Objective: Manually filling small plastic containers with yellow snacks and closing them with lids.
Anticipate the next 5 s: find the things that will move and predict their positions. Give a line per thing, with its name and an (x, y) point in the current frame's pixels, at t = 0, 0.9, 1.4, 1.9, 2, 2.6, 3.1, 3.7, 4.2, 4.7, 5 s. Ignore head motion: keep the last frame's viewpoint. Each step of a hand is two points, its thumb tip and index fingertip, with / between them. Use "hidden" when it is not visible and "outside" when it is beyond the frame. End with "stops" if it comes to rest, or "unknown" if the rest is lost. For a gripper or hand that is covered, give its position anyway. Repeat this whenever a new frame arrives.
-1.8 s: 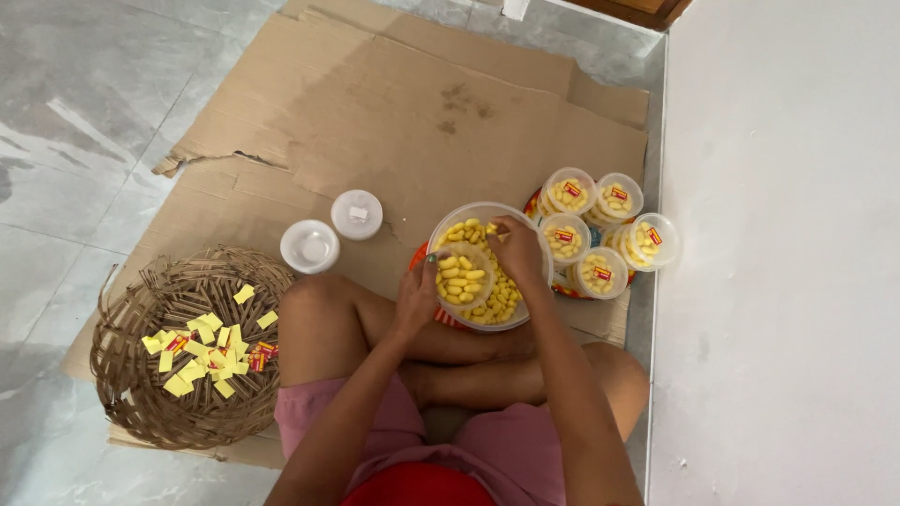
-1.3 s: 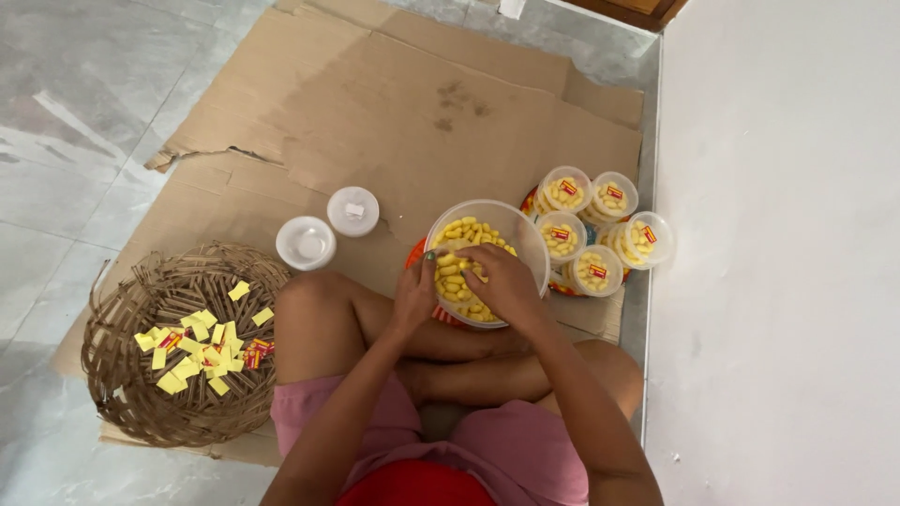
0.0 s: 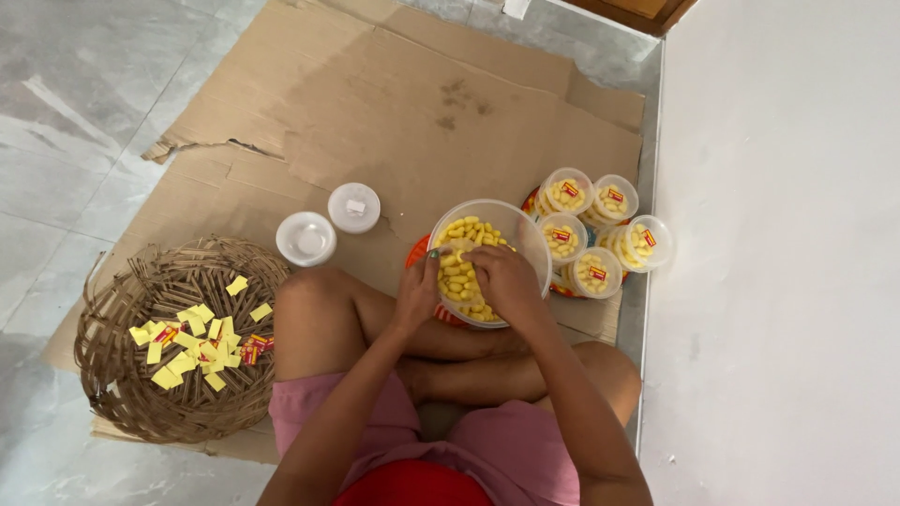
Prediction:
small clear plastic container: (460, 274) (342, 268) (335, 263) (332, 260) (332, 260) (417, 260) (474, 281) (481, 284) (493, 272) (497, 293) (496, 293)
clear round lid with red label: (354, 207) (354, 207) (359, 211) (346, 199) (351, 175) (459, 266) (476, 277) (482, 280) (495, 268) (499, 290) (498, 291)
left hand: (434, 253)/(446, 258) (313, 268)/(308, 253) (297, 252)/(320, 259) (294, 251)/(320, 247) (294, 247)/(317, 250) (392, 239)/(406, 240) (446, 258)/(452, 265) (450, 262)/(462, 260) (465, 274)/(467, 277) (478, 255)/(474, 263) (475, 258)/(472, 264)
right hand: (478, 265)/(461, 259) (363, 221)/(360, 212) (356, 236)/(363, 236) (355, 206)/(355, 204) (353, 184)/(361, 182) (471, 255)/(473, 236) (492, 260)/(492, 249) (505, 258)/(503, 264) (528, 265)/(524, 262) (530, 264)/(514, 271) (527, 264)/(511, 271)

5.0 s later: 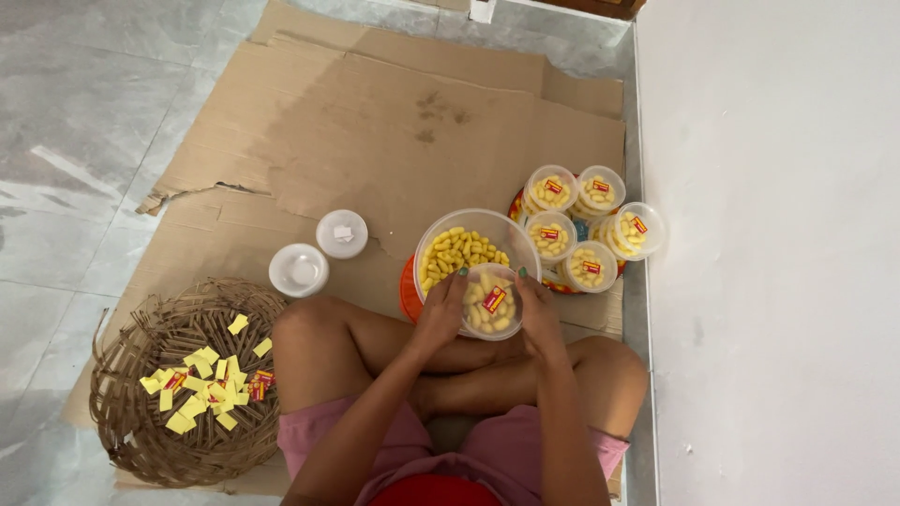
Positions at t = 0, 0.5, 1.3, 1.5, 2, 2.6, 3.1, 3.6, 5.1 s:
small clear plastic container: (491, 302) (487, 274) (497, 298) (496, 299) (491, 310) (486, 296) (489, 301) (491, 289) (469, 289)
clear round lid with red label: (492, 299) (489, 270) (499, 293) (497, 295) (491, 308) (486, 292) (489, 297) (491, 283) (468, 285)
left hand: (464, 270)/(464, 275) (452, 270)/(458, 261) (467, 271)/(478, 291) (468, 273)/(476, 283) (478, 276)/(475, 291) (462, 269)/(463, 281) (468, 266)/(475, 289) (455, 246)/(463, 279) (444, 259)/(445, 277)
right hand: (518, 270)/(504, 277) (536, 269)/(508, 265) (535, 276)/(519, 279) (528, 276)/(515, 282) (512, 282)/(501, 300) (517, 283)/(513, 273) (521, 287)/(512, 274) (544, 269)/(521, 262) (501, 281)/(498, 270)

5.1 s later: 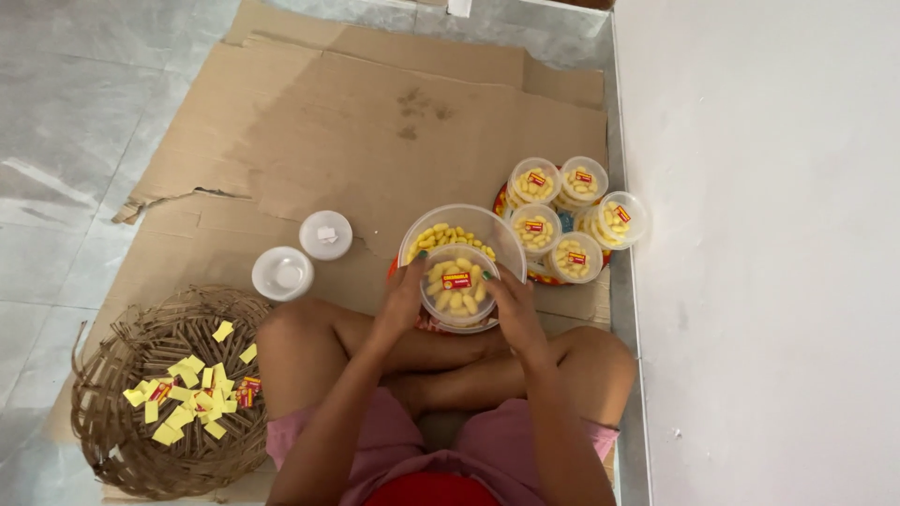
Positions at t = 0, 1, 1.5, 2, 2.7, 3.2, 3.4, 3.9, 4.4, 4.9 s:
small clear plastic container: (458, 287) (586, 177) (588, 167) (594, 168) stops
clear round lid with red label: (457, 282) (588, 173) (591, 163) (596, 165) stops
small clear plastic container: (283, 274) (283, 274) (283, 274) (283, 274) (283, 274) (283, 274) (294, 263) (289, 260) (296, 238) (392, 244)
left hand: (433, 256)/(435, 274) (429, 267)/(440, 268) (430, 265)/(442, 267) (431, 268)/(442, 269) (430, 267)/(443, 273) (279, 238)/(271, 230) (275, 257)/(263, 250) (265, 259)/(258, 256) (282, 243)/(274, 235) (375, 253)/(370, 227)
right hand: (492, 277)/(489, 266) (587, 181)/(586, 191) (590, 179)/(587, 182) (595, 179)/(590, 182) (506, 222)/(512, 213) (510, 231)/(500, 222) (508, 230)/(497, 223) (506, 236)/(495, 230) stops

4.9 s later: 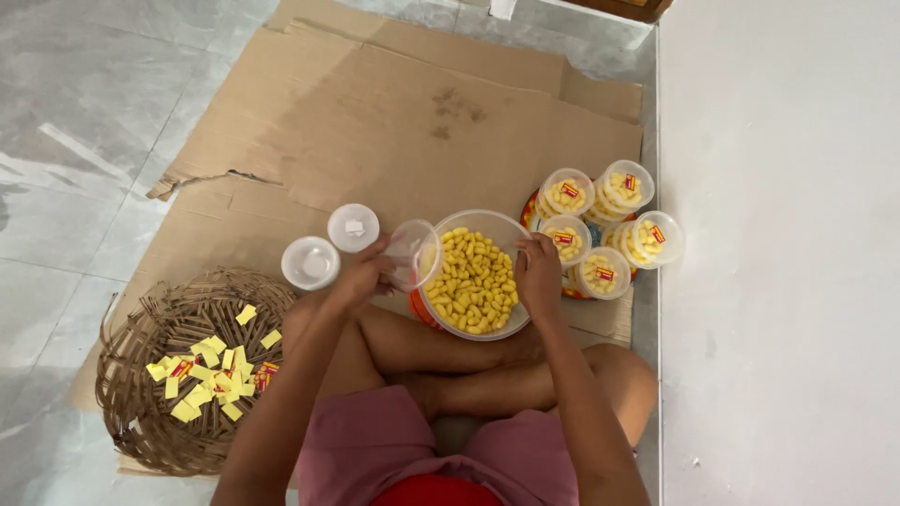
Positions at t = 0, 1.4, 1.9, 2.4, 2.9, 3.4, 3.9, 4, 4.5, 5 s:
small clear plastic container: (411, 254) (420, 265) stops
handful of yellow snacks: hidden hidden hidden hidden (458, 256) (477, 245) (421, 277) (416, 277) stops
left hand: (394, 265)/(389, 237) (401, 262)/(396, 248) (396, 266)/(391, 253) (393, 261)/(391, 252) (393, 263)/(394, 249) (394, 267)/(400, 251) (397, 259)/(407, 250) (396, 259)/(408, 251) (393, 254)/(401, 248) (387, 258)/(401, 252)
right hand: (524, 253)/(515, 248) (521, 252)/(515, 247) (465, 257)/(460, 242) (454, 264)/(445, 245) (448, 268)/(448, 249) (460, 253)/(466, 230) (424, 291)/(419, 271) (424, 290)/(418, 272) (457, 265)/(443, 250) (461, 274)/(456, 255)

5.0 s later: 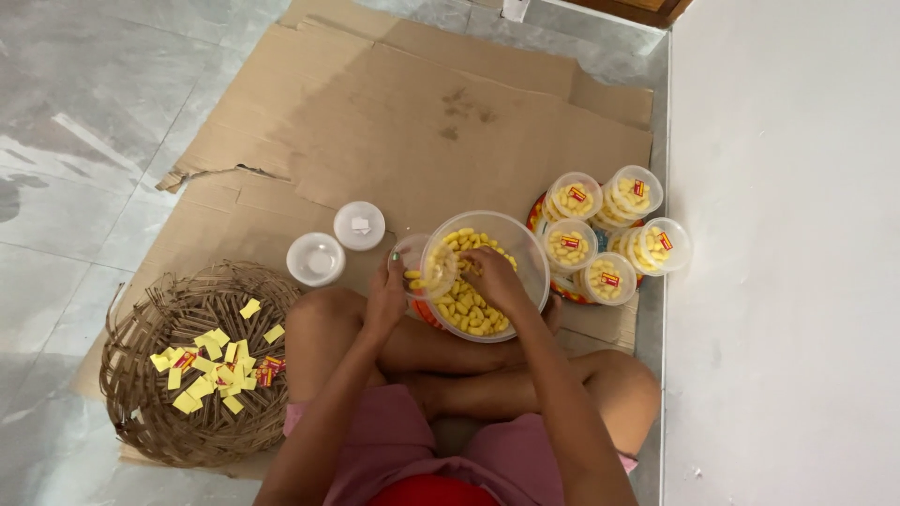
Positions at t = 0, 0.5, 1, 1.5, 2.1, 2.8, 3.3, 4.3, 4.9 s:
handful of yellow snacks: hidden hidden hidden hidden (460, 263) (436, 255) (422, 265) hidden hidden
right hand: (466, 274)/(461, 255) (448, 272)/(452, 254) (444, 273)/(452, 257) (441, 277)/(450, 258) (443, 277)/(453, 263) (430, 272)/(436, 248) (423, 279)/(430, 262) (483, 297)/(478, 286) (479, 296)/(472, 287)

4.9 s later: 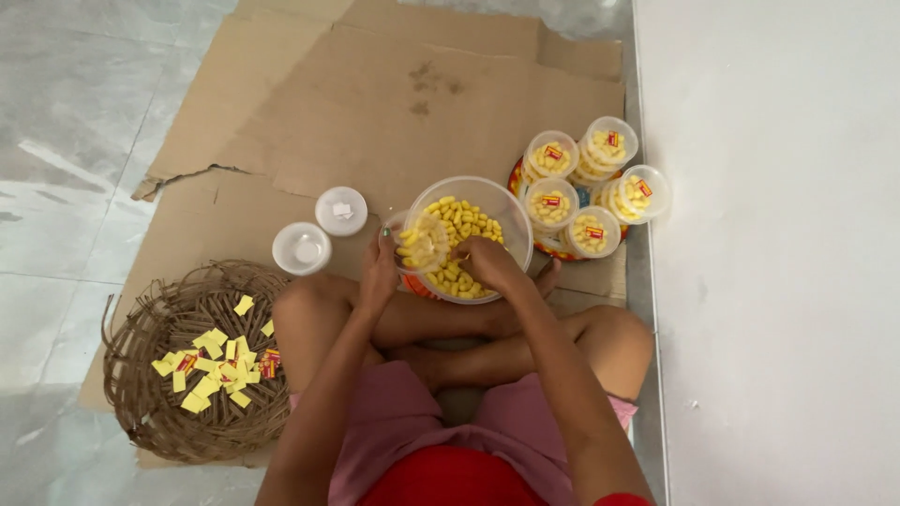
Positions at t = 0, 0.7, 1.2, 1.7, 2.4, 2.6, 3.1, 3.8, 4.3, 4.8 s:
handful of yellow snacks: hidden hidden (446, 272) (459, 220) (415, 240) hidden hidden hidden hidden hidden
right hand: (463, 265)/(456, 257) (460, 269)/(457, 260) (446, 282)/(444, 270) (460, 237)/(455, 214) (429, 250)/(425, 242) (425, 237)/(425, 238) (424, 236)/(430, 241) (477, 238)/(472, 230) (467, 233)/(464, 219) (465, 223)/(469, 219)

